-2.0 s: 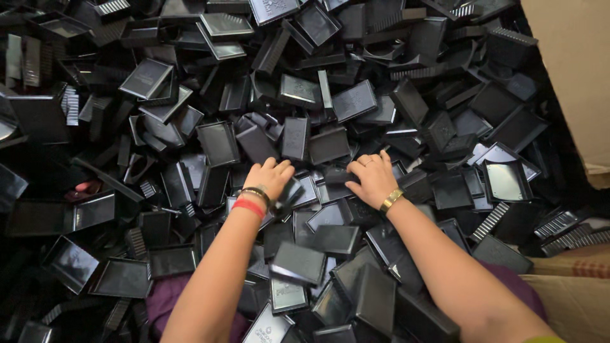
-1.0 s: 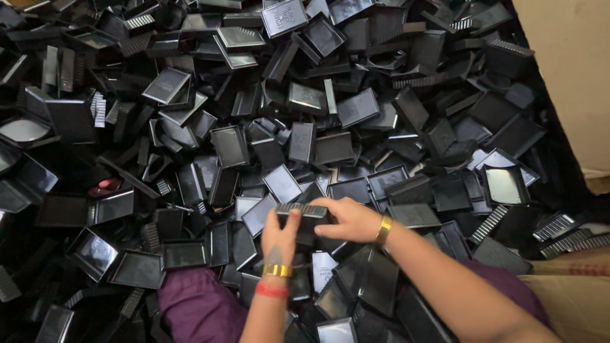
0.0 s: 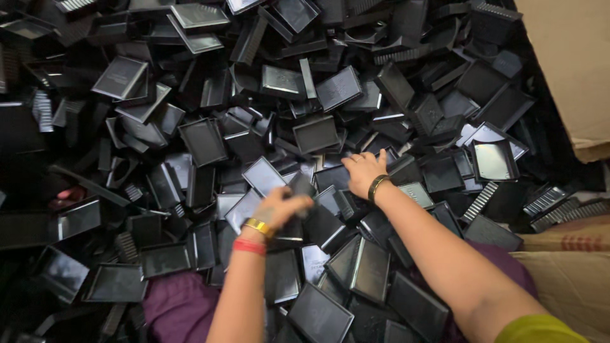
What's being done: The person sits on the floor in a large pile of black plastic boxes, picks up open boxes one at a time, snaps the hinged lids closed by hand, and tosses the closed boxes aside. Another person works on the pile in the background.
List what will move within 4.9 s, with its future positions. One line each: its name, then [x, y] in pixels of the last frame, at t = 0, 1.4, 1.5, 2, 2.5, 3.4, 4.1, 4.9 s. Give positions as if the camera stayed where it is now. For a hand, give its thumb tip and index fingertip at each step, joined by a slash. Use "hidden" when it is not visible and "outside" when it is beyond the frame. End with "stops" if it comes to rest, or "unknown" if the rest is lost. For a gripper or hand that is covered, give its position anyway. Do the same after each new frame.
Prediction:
black plastic box with ribbed edge: [333, 178] [287, 194] [287, 197] [335, 217] hidden hidden hidden hidden
glossy black plastic box half: [264, 177] [264, 177] [264, 177] [264, 177] [266, 175] [243, 204] hidden hidden
black plastic box: hidden hidden hidden hidden hidden [315, 202] [292, 193] [306, 222]
left hand: [315, 189]/[293, 178] [302, 214]/[252, 182] [312, 211]/[261, 180] [342, 231]/[324, 212] [275, 180]/[245, 173] [222, 188]/[222, 189] [263, 218]/[236, 212] [297, 228]/[289, 223]
right hand: [349, 174]/[337, 155] [311, 195]/[298, 183] [307, 200]/[294, 188] [326, 169]/[334, 186] [314, 208]/[313, 199] [327, 209]/[307, 190] [311, 202]/[295, 188] [317, 232]/[303, 220]

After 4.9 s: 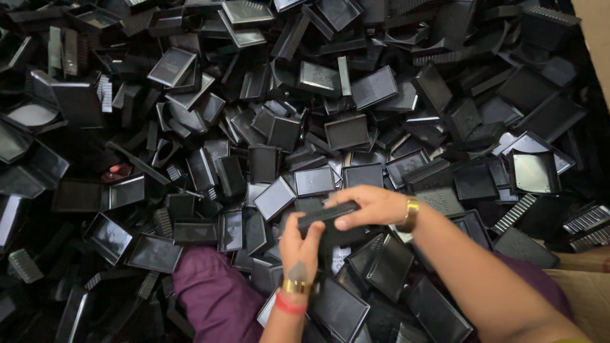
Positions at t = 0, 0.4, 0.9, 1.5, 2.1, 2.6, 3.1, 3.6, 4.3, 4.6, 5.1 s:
black plastic box with ribbed edge: hidden hidden [314, 201] [345, 171] [327, 164] [304, 213] hidden hidden hidden hidden hidden
black plastic box with ribbed edge: hidden hidden hidden hidden hidden hidden hidden hidden [332, 184] [313, 189] [358, 223]
left hand: [318, 222]/[311, 217] [229, 189]/[211, 188] [296, 214]/[286, 202] [281, 166]/[268, 157] [316, 193]/[299, 171] [290, 202]/[294, 202] [279, 198]/[280, 193] [303, 194]/[298, 188] [267, 187]/[245, 172] [296, 199]/[270, 168] [360, 241]/[338, 217]
right hand: [338, 227]/[325, 214] [341, 216]/[337, 226] [334, 219]/[319, 173] [344, 172]/[342, 150] [339, 177]/[330, 153] [328, 234]/[314, 198] [363, 151]/[350, 161] [326, 214]/[321, 165] [336, 179]/[323, 172] [333, 196]/[317, 178] [363, 175]/[350, 186]

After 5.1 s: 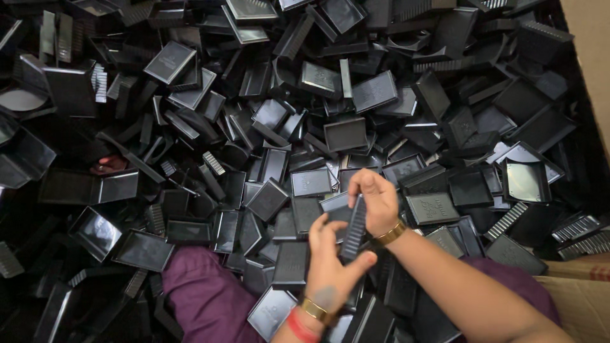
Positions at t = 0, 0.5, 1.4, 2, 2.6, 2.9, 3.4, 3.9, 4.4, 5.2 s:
black plastic box with ribbed edge: hidden hidden [315, 195] [321, 178] [336, 173] [343, 164] [320, 190] hidden hidden hidden
black plastic box half: hidden hidden hidden hidden hidden hidden hidden hidden [289, 186] [340, 177]
left hand: [356, 245]/[334, 221] [262, 191]/[251, 178] [296, 203]/[296, 204] [302, 199]/[287, 177] [299, 171]/[270, 149] [291, 158]/[255, 135] [300, 197]/[287, 182] [283, 208]/[286, 189] [293, 166]/[294, 174] [355, 157]/[351, 167]
right hand: [361, 180]/[348, 191] [328, 220]/[329, 226] [323, 221]/[320, 170] [330, 187]/[320, 172] [342, 170]/[332, 165] [348, 166]/[341, 156] [331, 214]/[321, 181] [340, 205]/[335, 216] [340, 193]/[334, 185] [349, 187]/[351, 152]

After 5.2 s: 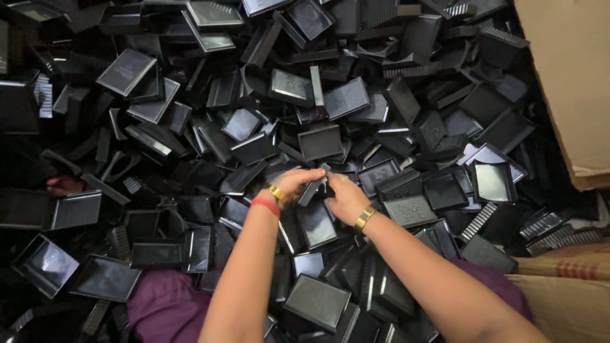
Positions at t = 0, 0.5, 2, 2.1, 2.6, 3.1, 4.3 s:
black plastic box half: [311, 188] [263, 208] hidden hidden hidden hidden hidden
black plastic box: hidden [302, 187] [327, 193] [334, 191] [334, 186] [307, 186] hidden
left hand: [324, 167]/[322, 177] [242, 198]/[271, 188] [287, 169]/[292, 169] [279, 160]/[279, 156] [306, 168]/[281, 150] [291, 201]/[267, 170] [243, 167]/[242, 168]
right hand: [320, 197]/[321, 161] [310, 207]/[303, 169] [322, 181]/[313, 168] [338, 163]/[325, 169] [339, 160]/[324, 168] [322, 192]/[308, 178] [314, 208]/[317, 216]

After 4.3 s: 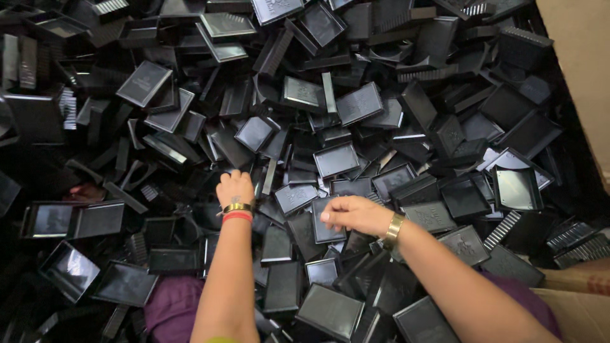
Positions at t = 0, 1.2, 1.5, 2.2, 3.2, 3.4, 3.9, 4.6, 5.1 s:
black plastic box with ribbed edge: hidden [324, 208] [313, 209] [326, 289] hidden hidden hidden hidden hidden
black plastic box with ribbed edge: hidden hidden hidden hidden hidden hidden [311, 190] [305, 196] [302, 202]
left hand: [250, 173]/[249, 175] [258, 201]/[233, 178] [308, 235]/[292, 211] [310, 249]/[306, 245] [324, 190]/[298, 180] [322, 186]/[302, 172] [293, 204]/[299, 184] [293, 194]/[296, 191] [287, 200]/[293, 197]
right hand: [322, 217]/[325, 224] [321, 206]/[316, 181] [321, 212]/[310, 188] [338, 238]/[318, 244] [326, 198]/[320, 197] [326, 195]/[321, 194] [326, 215]/[320, 171] [314, 230]/[312, 185] [322, 205]/[308, 189]

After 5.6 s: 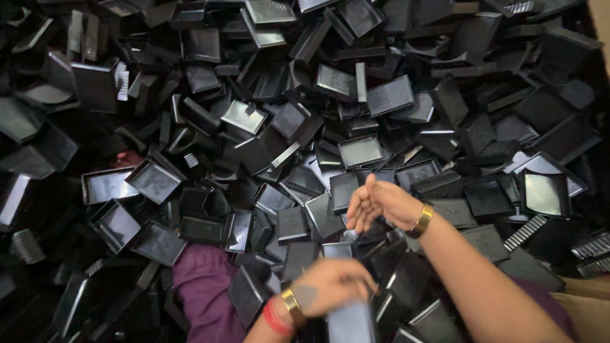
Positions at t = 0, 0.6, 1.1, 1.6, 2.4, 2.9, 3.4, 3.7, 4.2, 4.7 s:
black plastic box with ribbed edge: hidden [322, 214] [342, 195] [341, 198] [344, 180] [310, 186] [317, 214] [379, 232] hidden hidden
glossy black plastic box half: [361, 152] [361, 152] [361, 152] [361, 152] [361, 152] [361, 152] [361, 152] [361, 152] [359, 150] [355, 185]
left hand: [345, 262]/[349, 257] [291, 203]/[287, 199] [207, 153]/[196, 144] [207, 149]/[200, 138] [231, 200]/[231, 178] [258, 199]/[233, 177] [322, 223]/[298, 205] [391, 265]/[362, 221] [231, 194]/[232, 175] [271, 208]/[262, 194]
right hand: [363, 185]/[350, 218] [330, 237]/[324, 186] [335, 219]/[342, 169] [334, 221]/[343, 170] [335, 194]/[349, 155] [329, 197]/[315, 184] [356, 216]/[330, 190] [399, 170]/[383, 193] [358, 171]/[362, 141] [356, 174]/[352, 155]

